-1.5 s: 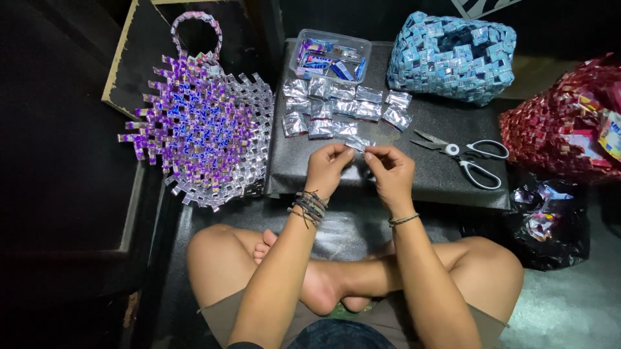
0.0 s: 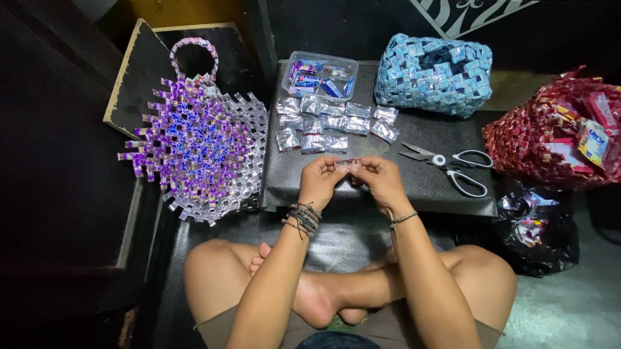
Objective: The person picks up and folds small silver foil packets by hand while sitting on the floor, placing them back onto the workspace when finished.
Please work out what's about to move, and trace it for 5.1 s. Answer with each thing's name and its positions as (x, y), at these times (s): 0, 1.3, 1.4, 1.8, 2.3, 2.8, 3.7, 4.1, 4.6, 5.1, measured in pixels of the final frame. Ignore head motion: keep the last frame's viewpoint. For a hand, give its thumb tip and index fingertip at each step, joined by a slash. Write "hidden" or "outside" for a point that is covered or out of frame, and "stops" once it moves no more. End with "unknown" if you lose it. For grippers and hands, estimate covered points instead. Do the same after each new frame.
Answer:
left hand: (347, 169)/(343, 163) (335, 176)/(342, 172) (334, 177)/(343, 173) (333, 175)/(340, 170) stops
right hand: (351, 169)/(354, 162) (362, 170)/(358, 171) (360, 172)/(357, 171) (358, 173)/(357, 166) (354, 173)/(355, 163) (358, 176)/(355, 169) (358, 179)/(350, 179) (358, 179)/(351, 179) (356, 164)/(351, 171) (353, 172)/(352, 174)

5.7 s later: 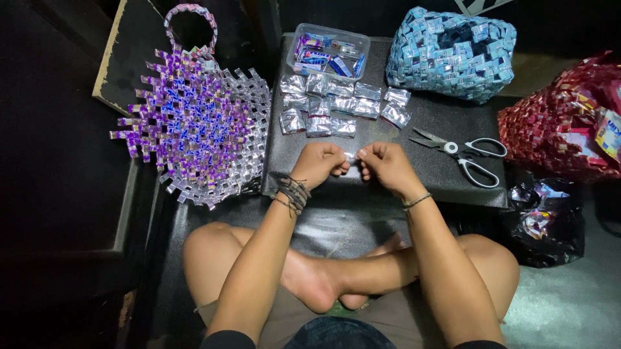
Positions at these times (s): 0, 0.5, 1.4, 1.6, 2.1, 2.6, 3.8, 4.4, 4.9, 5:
small silver foil packet: (351, 157) (355, 155) (353, 155) (354, 155) (353, 158) (359, 151) (354, 151) (358, 145) stops
left hand: (343, 156)/(345, 156) (348, 158)/(347, 157) (344, 155)/(349, 153) (346, 154)/(350, 161) (347, 162)/(347, 163) (345, 161)/(347, 162) (349, 153)/(351, 166) (346, 153)/(351, 166) (351, 153)/(356, 161) (351, 152)/(358, 161)
right hand: (362, 152)/(361, 160) (366, 148)/(360, 157) (364, 150)/(362, 155) (362, 152)/(361, 155) (364, 151)/(362, 157) (348, 156)/(355, 161) (361, 143)/(357, 155) (375, 131)/(362, 150) (359, 136)/(356, 149) (364, 134)/(357, 146)

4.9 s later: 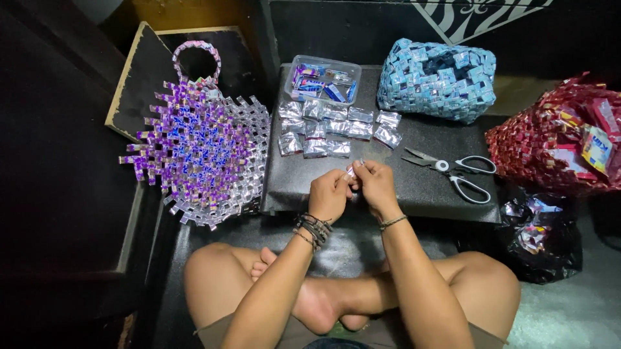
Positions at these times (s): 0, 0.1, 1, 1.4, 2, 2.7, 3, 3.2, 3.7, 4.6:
small silver foil packet: (351, 172) (353, 171) (354, 172) (356, 176) (357, 180) (348, 189) (337, 206) (336, 209) (344, 222) (342, 231)
left hand: (346, 178)/(352, 186) (347, 178)/(353, 186) (353, 179)/(354, 194) (349, 187)/(350, 200) (354, 177)/(350, 190) (340, 195)/(336, 204) (328, 207)/(324, 218) (326, 206)/(329, 217) (332, 216)/(329, 205) (340, 233)/(339, 220)
right hand: (354, 162)/(352, 174) (358, 160)/(352, 171) (361, 162)/(354, 179) (366, 163)/(362, 181) (364, 169)/(361, 186) (360, 171)/(357, 189) (347, 201)/(341, 181) (346, 212)/(339, 203) (359, 223)/(357, 221) (351, 241)/(348, 238)

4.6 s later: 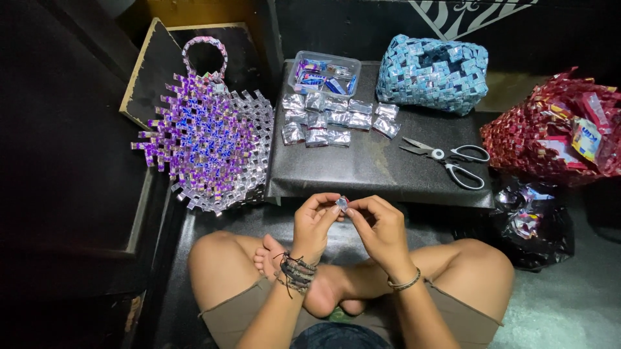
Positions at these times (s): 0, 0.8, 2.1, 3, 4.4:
small silver foil packet: (342, 204) (346, 208) (344, 219) (360, 225) (369, 255)
left hand: (339, 206)/(339, 196) (348, 215)/(343, 201) (329, 214)/(334, 208) (347, 227)/(338, 219) (358, 263)/(360, 249)
right hand: (350, 211)/(347, 209) (355, 209)/(350, 213) (348, 236)/(353, 227) (372, 232)/(386, 226) (377, 262)/(386, 256)

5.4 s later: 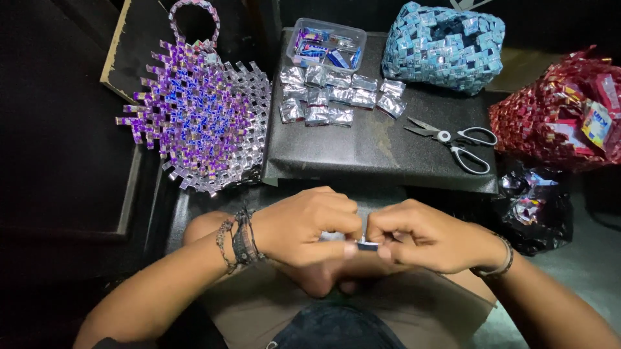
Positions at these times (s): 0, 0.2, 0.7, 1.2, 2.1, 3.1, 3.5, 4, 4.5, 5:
small silver foil packet: (367, 244) (373, 232) (377, 225) (382, 205) (362, 203) (372, 198) (371, 208) (368, 216) (367, 227) (374, 218)
left hand: (356, 248)/(342, 248) (361, 229)/(356, 232) (366, 213)/(359, 217) (370, 204)/(374, 202) (355, 198)/(361, 195) (358, 194)/(355, 184) (358, 215)/(360, 208) (352, 218)/(356, 214) (352, 233)/(351, 229) (357, 222)/(365, 214)
right hand: (384, 250)/(400, 254) (385, 235)/(393, 245) (393, 222)/(396, 236) (394, 206)/(392, 208) (365, 209)/(366, 202) (391, 205)/(389, 189) (381, 218)/(380, 204) (374, 227)/(371, 214) (382, 232)/(380, 236) (391, 219)/(387, 224)

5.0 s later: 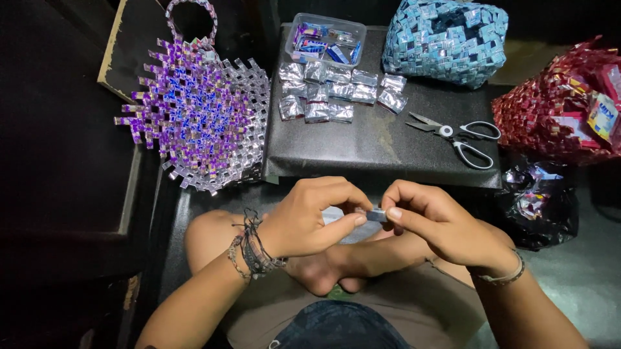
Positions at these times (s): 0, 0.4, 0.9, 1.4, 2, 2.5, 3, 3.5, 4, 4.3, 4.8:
small silver foil packet: (376, 215) (378, 211) (366, 212) (369, 221) (378, 237) (376, 216) (356, 171) (351, 124) stops
left hand: (357, 219)/(365, 211) (361, 205)/(367, 207) (360, 204)/(351, 212) (365, 223)/(347, 225) (368, 239)/(345, 241) (374, 225)/(371, 212) (357, 176)/(356, 161) (346, 122)/(345, 119) (342, 125)/(342, 121) stops
right hand: (392, 215)/(388, 221) (394, 209)/(389, 218) (369, 218)/(368, 212) (377, 220)/(385, 231) (390, 225)/(400, 244) (390, 215)/(397, 229) (369, 175)/(377, 171) (356, 127)/(358, 129) (353, 123)/(354, 129) (355, 121)/(355, 128) (356, 124)/(358, 125)

